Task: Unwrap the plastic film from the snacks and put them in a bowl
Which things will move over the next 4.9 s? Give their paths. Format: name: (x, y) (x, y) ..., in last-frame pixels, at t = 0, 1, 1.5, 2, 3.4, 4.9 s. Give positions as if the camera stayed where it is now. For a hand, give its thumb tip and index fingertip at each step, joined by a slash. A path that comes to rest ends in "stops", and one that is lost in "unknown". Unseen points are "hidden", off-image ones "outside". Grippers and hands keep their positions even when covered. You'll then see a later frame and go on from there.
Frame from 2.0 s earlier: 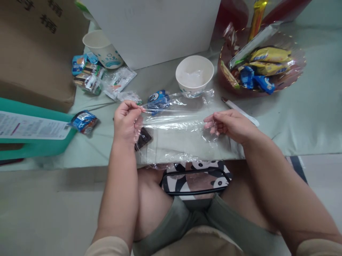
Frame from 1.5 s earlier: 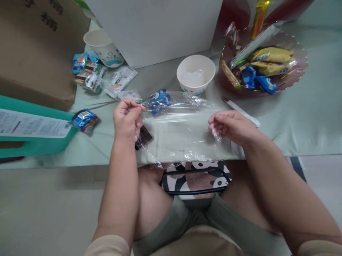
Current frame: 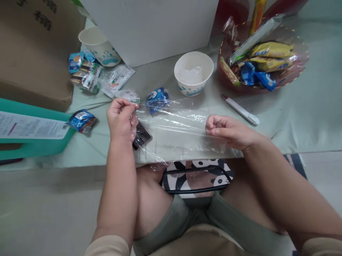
clear plastic film: (174, 132) (171, 132) (184, 128) (204, 132) (199, 135) (196, 135)
left hand: (137, 107)/(127, 106) (139, 107)/(124, 105) (143, 104)/(133, 106) (164, 118)/(158, 110) (155, 117)/(152, 114) (149, 115)/(152, 123)
right hand: (209, 132)/(213, 130) (211, 123)/(201, 115) (231, 116)/(239, 112) (247, 115)/(255, 109) (251, 118)/(256, 112) (250, 118)/(248, 115)

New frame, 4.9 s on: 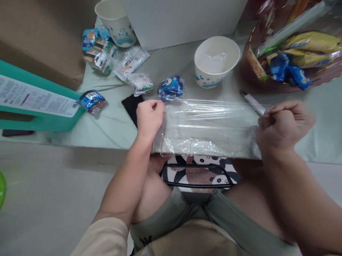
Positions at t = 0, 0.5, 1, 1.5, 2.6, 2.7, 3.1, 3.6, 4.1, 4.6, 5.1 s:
clear plastic film: (208, 128) (205, 124) (205, 127) (214, 127) (202, 107) (201, 108) (189, 107) (183, 110) (183, 110) (186, 111) (186, 113)
left hand: (161, 102)/(163, 110) (155, 86)/(153, 103) (165, 100)/(161, 100) (175, 123)/(170, 104) (161, 99)/(150, 81) (164, 102)/(151, 81) (156, 103)/(142, 84) (157, 107)/(146, 89) stops
right hand: (273, 116)/(272, 112) (270, 106)/(275, 107) (252, 112)/(261, 97) (261, 109)/(280, 93) (243, 115)/(262, 93) (233, 120)/(253, 93) (241, 117)/(243, 104) (221, 128)/(219, 126) (229, 131)/(232, 131) (238, 122)/(245, 126) (225, 136)/(230, 135)

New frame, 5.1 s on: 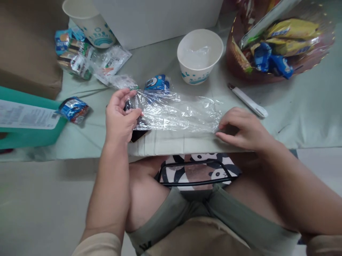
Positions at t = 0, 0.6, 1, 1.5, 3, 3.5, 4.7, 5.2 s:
clear plastic film: (175, 114) (174, 111) (179, 110) (180, 108) (183, 107) (179, 108) (179, 146) (186, 106)
left hand: (143, 109)/(129, 91) (145, 110)/(132, 90) (149, 107)/(138, 87) (147, 107)/(135, 86) (149, 106)/(138, 87) (149, 107)/(137, 87) (166, 130)/(170, 103) (149, 98)/(157, 93)
right hand: (216, 133)/(221, 132) (212, 123)/(211, 127) (207, 128)/(208, 126) (217, 120)/(215, 124) (240, 108)/(237, 106) (214, 115)/(214, 114) (188, 143)/(181, 117) (195, 114)/(196, 117)

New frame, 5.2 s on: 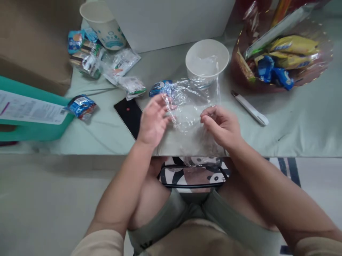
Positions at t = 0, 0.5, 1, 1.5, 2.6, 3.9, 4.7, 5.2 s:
clear plastic film: (192, 110) (202, 132) (207, 139) (200, 127) (198, 128) (197, 123) (192, 119) (198, 125)
left hand: (160, 101)/(165, 96) (195, 120)/(187, 118) (186, 119)/(181, 118) (185, 119)/(171, 117) (178, 113)/(164, 113) (184, 114)/(184, 115) (184, 118)/(182, 107) (193, 130)/(192, 126)
right hand: (200, 118)/(201, 121) (203, 124)/(204, 127) (211, 111)/(217, 116) (213, 111)/(220, 98) (211, 109)/(211, 108) (207, 109)/(213, 105) (204, 113)/(208, 105) (207, 114)/(203, 111)

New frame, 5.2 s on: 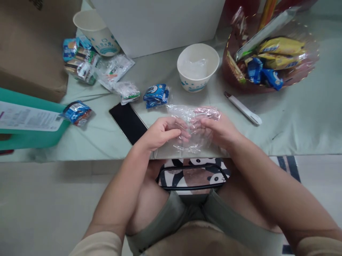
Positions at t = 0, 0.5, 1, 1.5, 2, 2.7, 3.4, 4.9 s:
clear plastic film: (191, 128) (185, 132) (187, 112) (193, 125) (192, 121) (186, 117) (192, 68) (243, 84)
white paper bowl with blue print: (198, 67) (198, 67) (198, 67) (198, 67) (198, 67) (198, 67) (198, 67) (209, 96)
left hand: (186, 133)/(185, 129) (180, 113)/(179, 119) (180, 118)/(177, 116) (169, 113)/(168, 121) (177, 124)/(174, 114) (181, 115)/(185, 111) (173, 116)/(174, 116) (187, 99)/(191, 88)
right hand: (198, 117)/(196, 114) (192, 117)/(194, 120) (191, 122)/(196, 122) (208, 112)/(210, 116) (198, 117)/(201, 112) (186, 120)/(191, 110) (198, 67)/(195, 65) (244, 96)/(240, 91)

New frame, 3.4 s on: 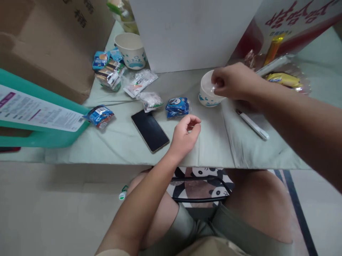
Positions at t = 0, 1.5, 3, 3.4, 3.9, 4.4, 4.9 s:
clear plastic film: (215, 87) (266, 104) (217, 133) (215, 134) (218, 130) (220, 125) (222, 120)
white paper bowl with blue print: (212, 89) (224, 110) (222, 127) (224, 129) (228, 128) (229, 127) (228, 121)
left hand: (199, 125)/(200, 124) (210, 111)/(214, 103) (208, 126)/(214, 122) (210, 128)/(213, 122) (212, 132)/(205, 128) (215, 130)/(208, 128) (215, 126)/(207, 122)
right hand: (220, 86)/(218, 84) (265, 113)/(263, 109) (218, 136)/(220, 143) (214, 136)/(214, 134) (211, 135)/(211, 135) unknown

